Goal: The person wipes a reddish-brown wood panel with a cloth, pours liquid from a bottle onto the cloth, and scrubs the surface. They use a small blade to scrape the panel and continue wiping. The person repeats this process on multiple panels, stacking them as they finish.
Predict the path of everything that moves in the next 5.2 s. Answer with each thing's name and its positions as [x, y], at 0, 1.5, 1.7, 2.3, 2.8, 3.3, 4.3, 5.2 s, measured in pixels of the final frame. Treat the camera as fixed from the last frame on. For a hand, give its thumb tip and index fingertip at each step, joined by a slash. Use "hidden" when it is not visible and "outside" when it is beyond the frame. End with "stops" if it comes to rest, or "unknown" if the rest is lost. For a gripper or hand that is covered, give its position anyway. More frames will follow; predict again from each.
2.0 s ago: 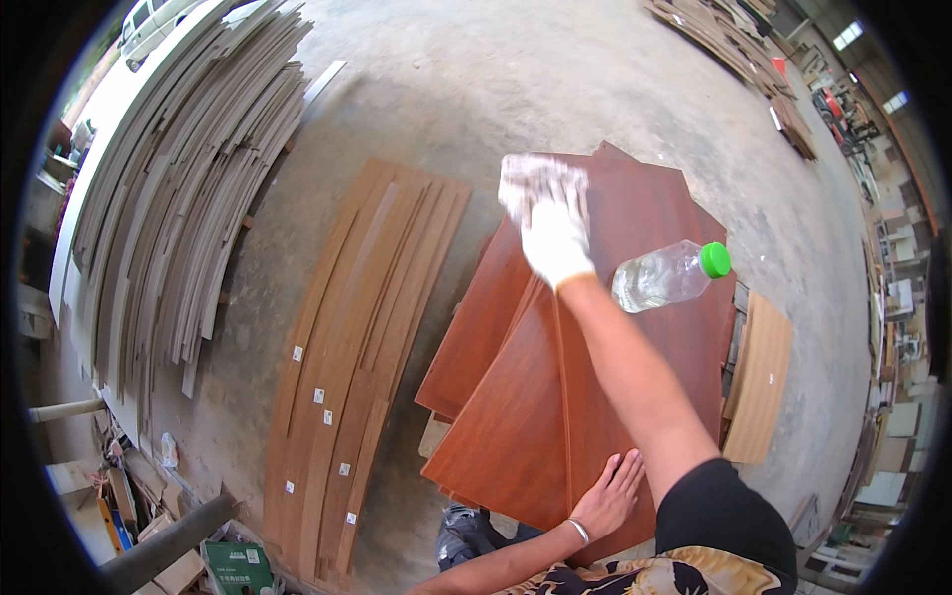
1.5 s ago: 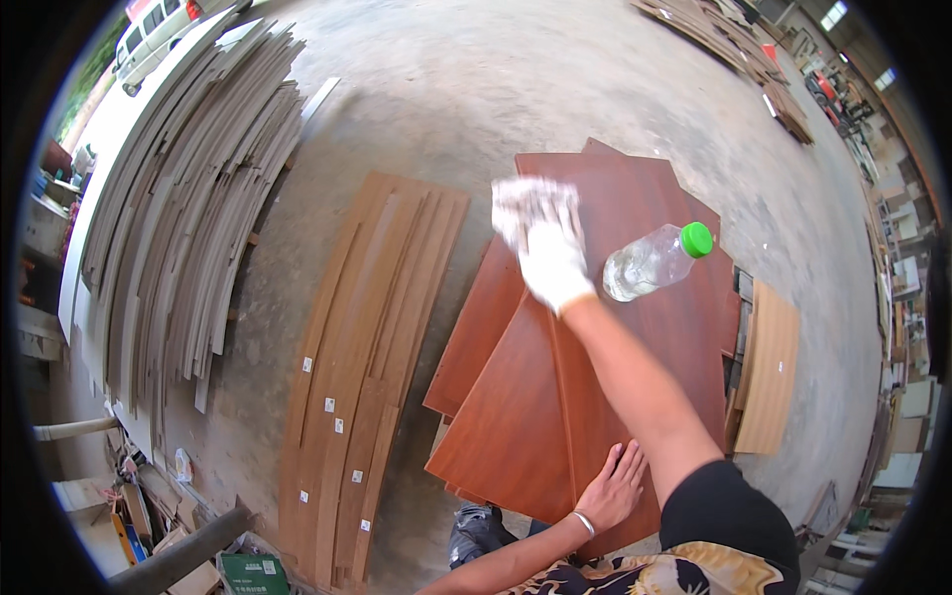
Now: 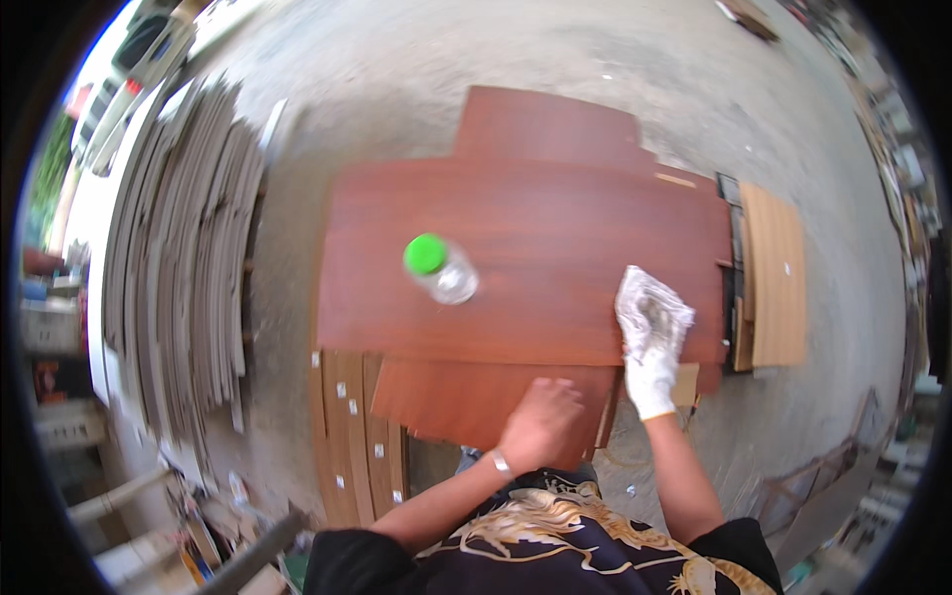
stained white cloth: [652, 309] [687, 292] [698, 331] [628, 356] [628, 327] [722, 353] [681, 198] [658, 212]
clear bottle with green cap: [442, 271] [442, 271] [442, 271] [520, 294] [556, 281] [507, 225] [541, 123] [541, 123]
reddish-brown wood panel: [521, 260] [515, 281] [527, 295] stops
left hand: [564, 420]/[575, 404] [336, 347]/[309, 341] [345, 361]/[309, 338] [508, 324]/[505, 284] [541, 287]/[555, 272] [514, 239]/[495, 205] [521, 348]/[532, 313] [510, 337]/[519, 299]
right hand: [630, 339]/[639, 303] [688, 312]/[686, 313] [695, 341]/[691, 341] [671, 373]/[649, 341] [666, 327]/[628, 295] [748, 375]/[727, 342] [679, 213]/[681, 190] [648, 225]/[652, 216]

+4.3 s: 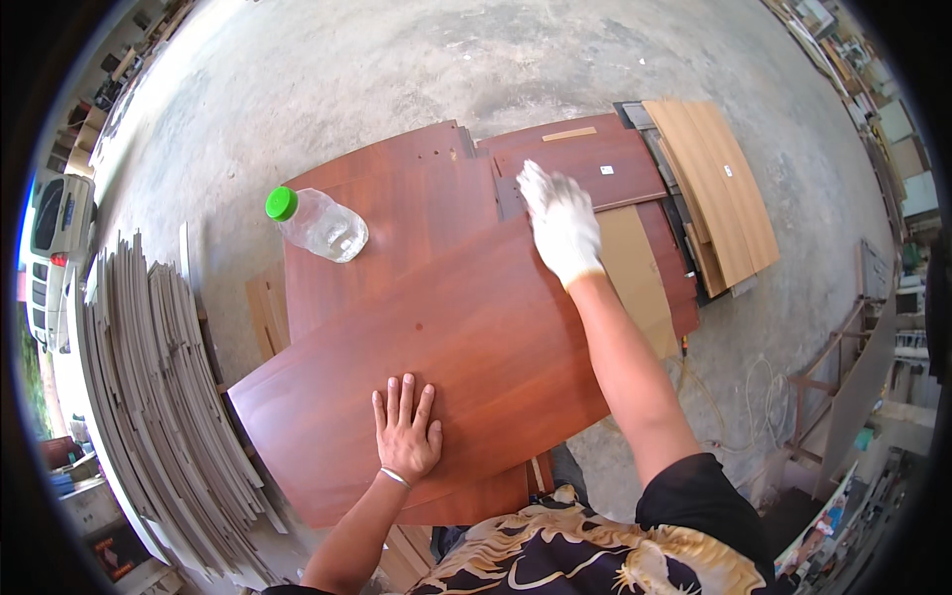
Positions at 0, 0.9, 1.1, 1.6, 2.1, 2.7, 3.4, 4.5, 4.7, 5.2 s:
stained white cloth: [541, 190] [515, 227] [574, 281] [569, 223] [558, 210] [529, 199] [631, 338] [563, 258] [440, 227] [362, 325]
left hand: [434, 424]/[428, 388] [418, 419]/[410, 381] [413, 424]/[403, 387] [420, 419]/[412, 380] [421, 416]/[411, 376] [415, 414]/[402, 375] [406, 418]/[391, 379] [430, 415]/[419, 376] [442, 408]/[433, 371] [464, 414]/[452, 379]
right hand: [545, 210]/[538, 181] [505, 252]/[511, 233] [550, 302]/[548, 273] [571, 243]/[565, 210] [564, 237]/[562, 208] [538, 231]/[542, 201] [601, 338]/[616, 301] [539, 280]/[550, 243] [420, 258]/[422, 223] [372, 329]/[363, 298]

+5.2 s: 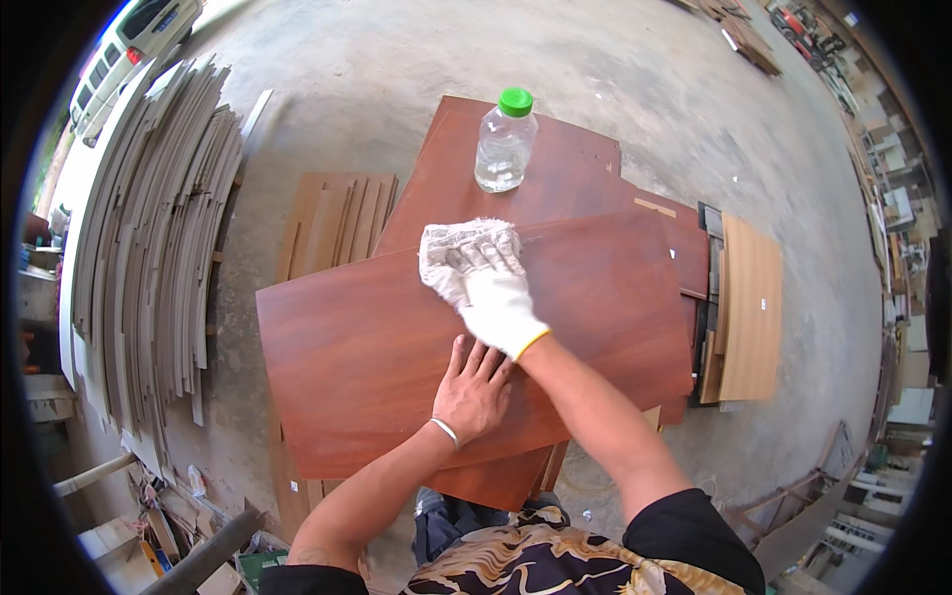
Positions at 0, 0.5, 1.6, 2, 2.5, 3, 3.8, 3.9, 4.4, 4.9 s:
stained white cloth: [466, 254] [584, 214] [632, 248] [629, 248] [628, 250] [629, 248] [631, 247] [629, 247] [630, 243] [461, 250]
left hand: [509, 386]/[516, 348] [510, 389]/[518, 350] [537, 253]/[553, 234] [532, 248]/[548, 233] [530, 249]/[546, 235] [529, 250]/[546, 234] [530, 250]/[548, 235] [530, 251]/[549, 233] [494, 235]/[485, 217] [471, 389]/[471, 352]
right hand: [475, 264]/[480, 232] [548, 222]/[553, 206] [610, 271]/[622, 247] [606, 272]/[616, 247] [604, 272]/[615, 247] [603, 271]/[615, 247] [605, 269]/[616, 245] [603, 270]/[616, 245] [600, 274]/[617, 242] [479, 259]/[484, 226]

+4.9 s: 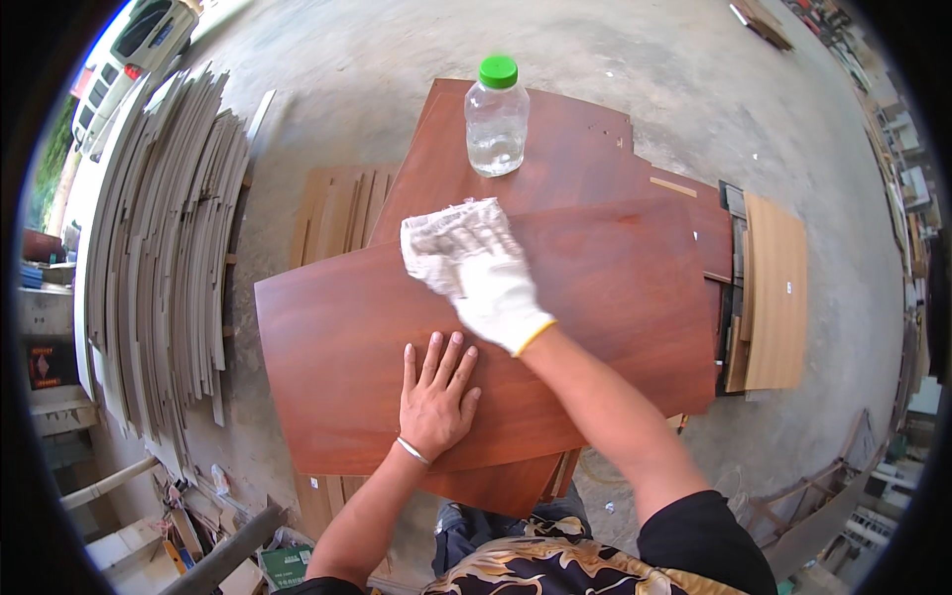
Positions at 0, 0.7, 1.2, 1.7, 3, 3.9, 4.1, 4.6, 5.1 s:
stained white cloth: [454, 241] [623, 222] [318, 299] [353, 258] [428, 312] [526, 344] [582, 332] stops
reddish-brown wood panel: [494, 335] [494, 335] [494, 335] [494, 335] [494, 335] [484, 325] [493, 330] [511, 317] [519, 307]
left hand: [474, 390]/[472, 350] [504, 410]/[500, 366] [516, 409]/[511, 362] [528, 404]/[527, 357] [476, 418]/[463, 384] [330, 467]/[301, 452] [404, 483]/[386, 454] [521, 459]/[539, 421] [566, 425]/[607, 404]
right hand: [474, 250]/[478, 214] [597, 242]/[605, 204] [325, 312]/[316, 292] [348, 283]/[343, 255] [455, 353]/[429, 344] [516, 390]/[510, 355] [624, 373]/[612, 326] [569, 407]/[576, 397] [553, 405]/[559, 397]

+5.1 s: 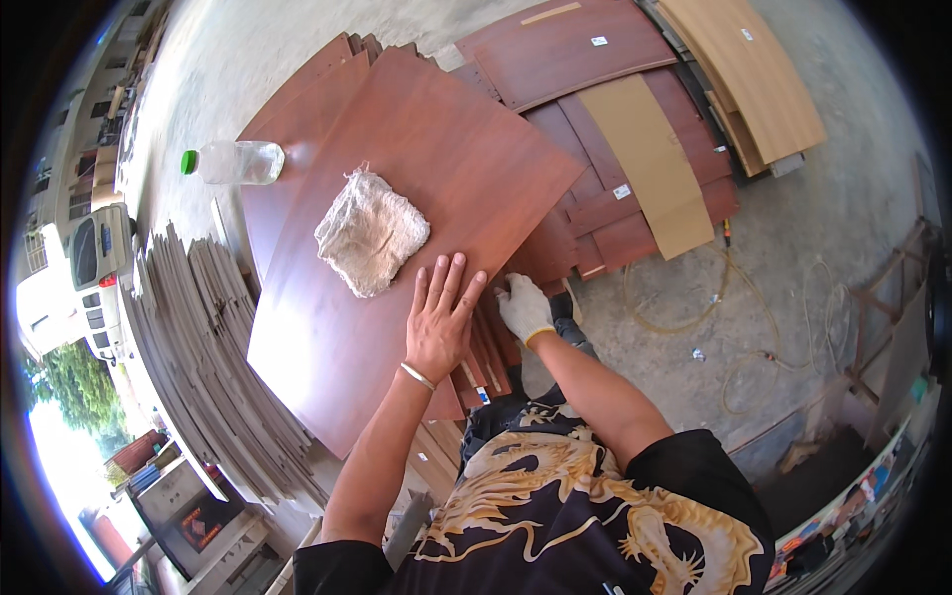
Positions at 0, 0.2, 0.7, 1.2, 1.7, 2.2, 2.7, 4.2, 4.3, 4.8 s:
reddish-brown wood panel: [394, 231] [396, 234] [396, 239] [404, 245] [383, 259] [395, 257] [396, 262] [385, 279] [382, 284] [373, 299]
small metal blade: hidden hidden [556, 204] [512, 249] [473, 287] [493, 267] [482, 279] [469, 295] [463, 303] [439, 342]
left hand: [464, 310]/[481, 270] [464, 312]/[485, 277] [445, 321]/[457, 300] [346, 380]/[340, 354] [336, 394]/[324, 375] [319, 412]/[323, 405] [332, 424]/[332, 412] [336, 419]/[340, 413] stops
right hand: [500, 290]/[510, 278] [508, 292]/[515, 284] [568, 212]/[575, 218] [515, 261]/[528, 262] [481, 288]/[497, 287] [501, 275]/[511, 273] [492, 288]/[501, 284] [477, 304]/[488, 299] [470, 313]/[482, 308] [447, 351]/[457, 346]

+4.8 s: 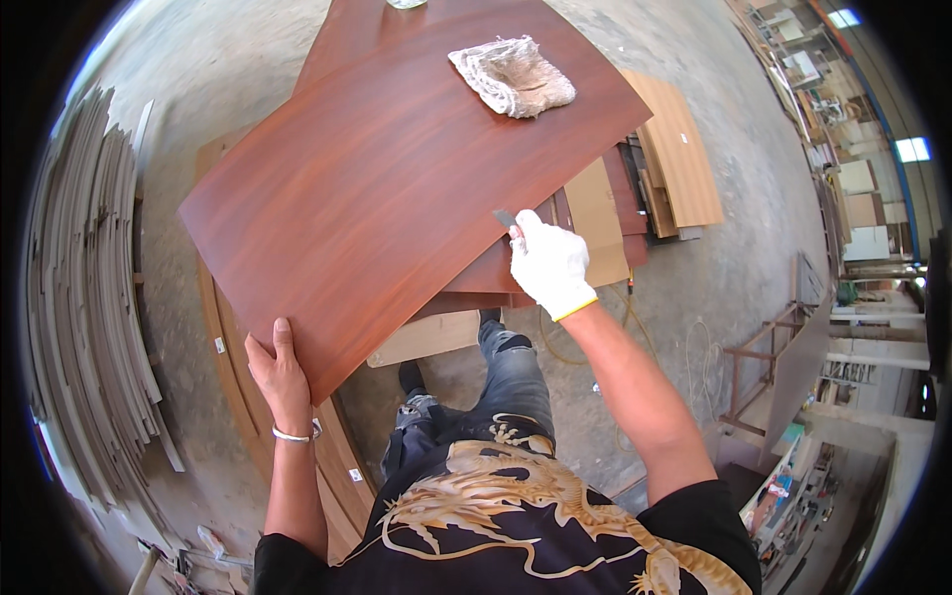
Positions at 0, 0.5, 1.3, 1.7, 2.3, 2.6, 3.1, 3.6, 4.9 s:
reddish-brown wood panel: [409, 171] [396, 186] [376, 197] [370, 201] [393, 187] [416, 175] [448, 197] stops
small metal blade: [504, 220] [459, 258] [367, 345] [345, 411] [445, 393] [457, 390] [577, 319] [619, 177] [600, 184]
left hand: [278, 317]/[279, 329] [284, 308]/[288, 304] [293, 301]/[302, 295] [292, 299]/[302, 298] [339, 384]/[338, 338] [373, 326]/[399, 271] [406, 380]/[435, 332] [424, 377]/[458, 337] [423, 385]/[447, 359]
right hand: [514, 230]/[523, 229] [469, 270]/[480, 269] [380, 359]/[389, 355] [353, 426]/[360, 419] [446, 391]/[452, 395] [459, 398]/[458, 382] [583, 316]/[581, 303] [625, 187]/[621, 200] [621, 188]/[621, 193]

